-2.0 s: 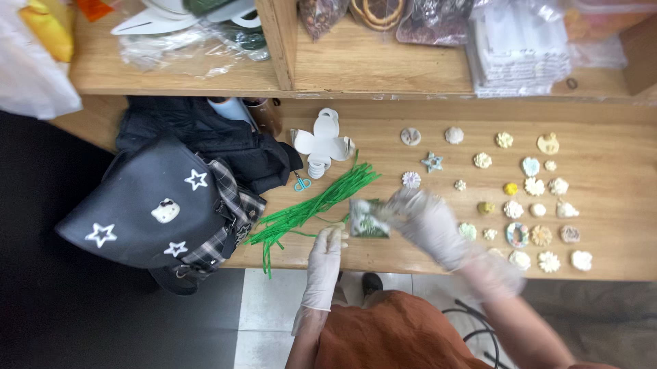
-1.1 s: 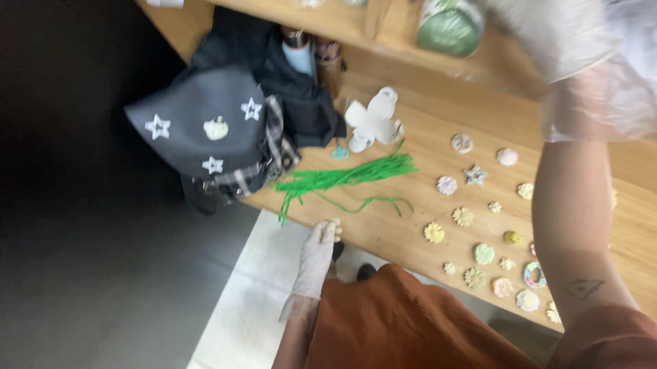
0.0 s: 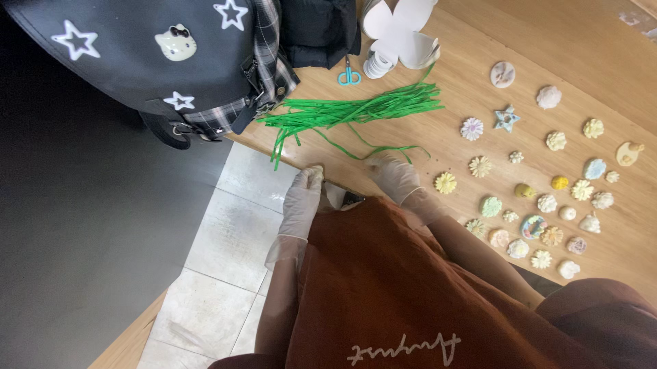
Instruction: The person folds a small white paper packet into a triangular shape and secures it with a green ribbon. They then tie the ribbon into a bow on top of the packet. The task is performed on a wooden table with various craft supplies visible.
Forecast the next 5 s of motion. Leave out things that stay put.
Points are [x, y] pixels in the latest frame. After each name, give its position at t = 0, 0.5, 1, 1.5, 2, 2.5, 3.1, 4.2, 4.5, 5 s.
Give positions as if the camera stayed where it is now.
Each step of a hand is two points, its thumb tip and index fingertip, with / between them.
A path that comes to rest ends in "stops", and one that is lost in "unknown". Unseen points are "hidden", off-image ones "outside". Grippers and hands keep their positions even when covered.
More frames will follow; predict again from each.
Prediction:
green ribbon strand: [359, 158] [359, 158] [365, 141] [409, 131] [351, 198] [259, 196] [260, 187] [424, 168] [504, 167] hidden
green ribbon strand: [388, 147] [388, 147] [388, 147] [388, 147] [388, 147] [369, 141] [372, 120] hidden hidden hidden
left hand: [320, 176]/[318, 171] [342, 167]/[338, 162] [327, 176]/[323, 172] [340, 162]/[353, 161] [285, 158]/[293, 147] [240, 183]/[248, 168] [241, 172]/[246, 163] [402, 188]/[408, 203] [429, 209]/[437, 200] outside
right hand: [367, 171]/[369, 166] [416, 131]/[423, 118] [389, 135]/[393, 131] [402, 109]/[404, 103] [391, 194]/[388, 183] [395, 140]/[398, 139] [412, 95]/[419, 82] [400, 156]/[389, 156] [447, 155]/[434, 151] outside/[624, 129]

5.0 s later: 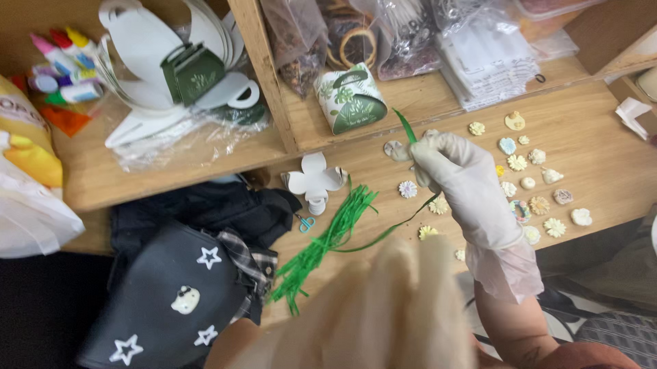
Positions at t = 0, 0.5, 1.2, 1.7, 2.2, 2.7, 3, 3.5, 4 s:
green and white leaf-print paper packet: [350, 99] [350, 99] [350, 99] [350, 91] [353, 94] [361, 94] [372, 93] [375, 96] [379, 99]
green ribbon strand: [423, 206] [408, 91] [423, 105] [407, 113] [410, 107] [416, 94] [411, 96] [399, 93] [401, 90]
left hand: [444, 328]/[411, 249] [445, 187]/[405, 106] [348, 78]/[324, 44] [382, 94]/[319, 67] [392, 110]/[324, 74] [406, 99]/[322, 66] [379, 101]/[335, 64] [368, 90]/[340, 81] [360, 81]/[339, 78]
right hand: [417, 154]/[407, 161] [419, 109]/[408, 123] [409, 91]/[424, 109] [393, 87]/[402, 82] [403, 91]/[402, 80] [404, 75]/[405, 93] [396, 71]/[404, 97] [391, 76]/[397, 95] [386, 82]/[374, 87]

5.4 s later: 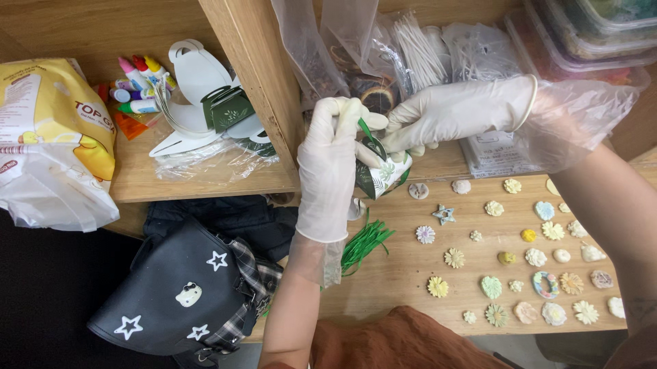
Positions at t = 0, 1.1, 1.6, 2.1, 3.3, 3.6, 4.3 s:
green and white leaf-print paper packet: [383, 169] [394, 155] stops
green ribbon strand: [372, 139] [404, 138] [423, 129] [427, 86] [404, 106] [402, 94] [394, 94]
left hand: [354, 106]/[361, 111] [367, 115]/[354, 71] [381, 141]/[389, 72] [386, 99]/[383, 70] [375, 31]/[373, 3] [375, 15]/outside outside
right hand: [386, 149]/[395, 161] [432, 142]/[438, 140] [473, 87]/[458, 95] [496, 11]/[490, 1] [457, 44]/outside [440, 39]/outside [412, 53]/[417, 23]

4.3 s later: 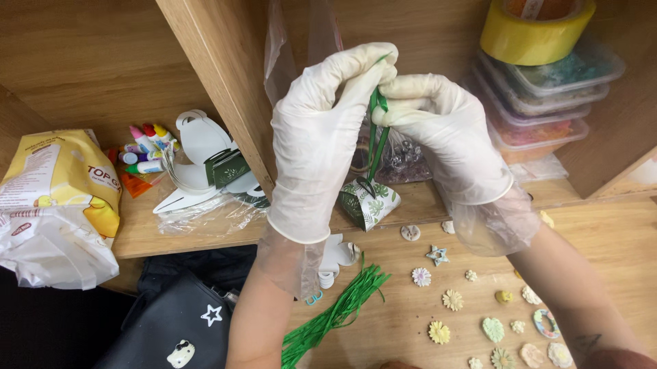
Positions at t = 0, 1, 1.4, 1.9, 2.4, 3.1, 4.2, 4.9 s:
green ribbon strand: [378, 149] [393, 149] [394, 157] [396, 151] [393, 157] [390, 158] [407, 131] [389, 151]
left hand: [384, 74]/[382, 48] [374, 121]/[379, 119] [381, 117]/[379, 95] [400, 115]/[410, 104] [400, 113]/[409, 113] [396, 115]/[401, 122] [393, 114]/[400, 120] [392, 128]/[397, 127]
right hand: [391, 115]/[394, 92] [429, 103]/[434, 86] [424, 97]/[430, 73] [421, 87]/[431, 64] [455, 66]/[473, 54] [418, 115]/[412, 124] [439, 131]/[441, 142] [444, 113]/[419, 111]

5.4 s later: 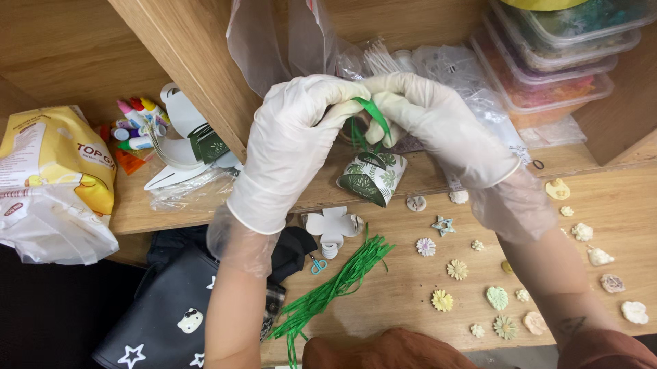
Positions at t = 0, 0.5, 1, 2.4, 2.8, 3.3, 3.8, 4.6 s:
green ribbon strand: [368, 113] [376, 116] [377, 132] [355, 159] [365, 153] stops
left hand: [357, 104]/[357, 91] [370, 101]/[368, 89] [319, 148]/[325, 146] [365, 181]/[343, 162] [359, 170]/[350, 165] [342, 162]/[336, 141] [347, 183]/[344, 181] [346, 153]/[352, 144]
right hand: [379, 100]/[357, 96] [378, 107]/[374, 103] [426, 93]/[428, 89] [371, 146]/[357, 122] [381, 148]/[375, 134] [399, 167]/[389, 144] [397, 147]/[400, 146] [390, 144]/[384, 139]

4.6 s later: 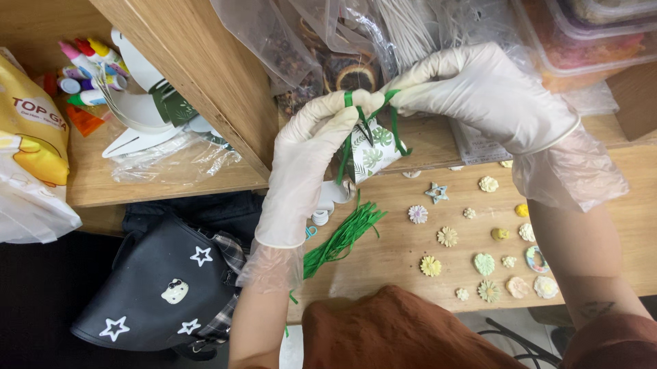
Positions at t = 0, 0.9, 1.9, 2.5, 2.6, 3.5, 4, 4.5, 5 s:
green and white leaf-print paper packet: [374, 151] [374, 151] [374, 151] [374, 151] [374, 151] [374, 151] [382, 156] [387, 170] [382, 166]
green ribbon strand: [370, 116] [373, 118] [361, 126] [355, 122] [355, 119] [371, 124] [363, 129] [363, 134] [359, 126]
left hand: [350, 111]/[357, 100] [352, 116]/[354, 107] [364, 132]/[361, 120] [353, 118]/[350, 114] [351, 111]/[347, 108] [357, 121]/[356, 106] [356, 127]/[352, 110] [360, 134]/[364, 115] [350, 129]/[352, 108]
right hand: [402, 102]/[396, 95] [397, 94]/[395, 90] [379, 92]/[367, 73] [373, 105]/[366, 97] [369, 100]/[367, 93] [375, 139]/[387, 114] [360, 145]/[360, 126] [371, 151]/[364, 146] [366, 136]/[359, 132]

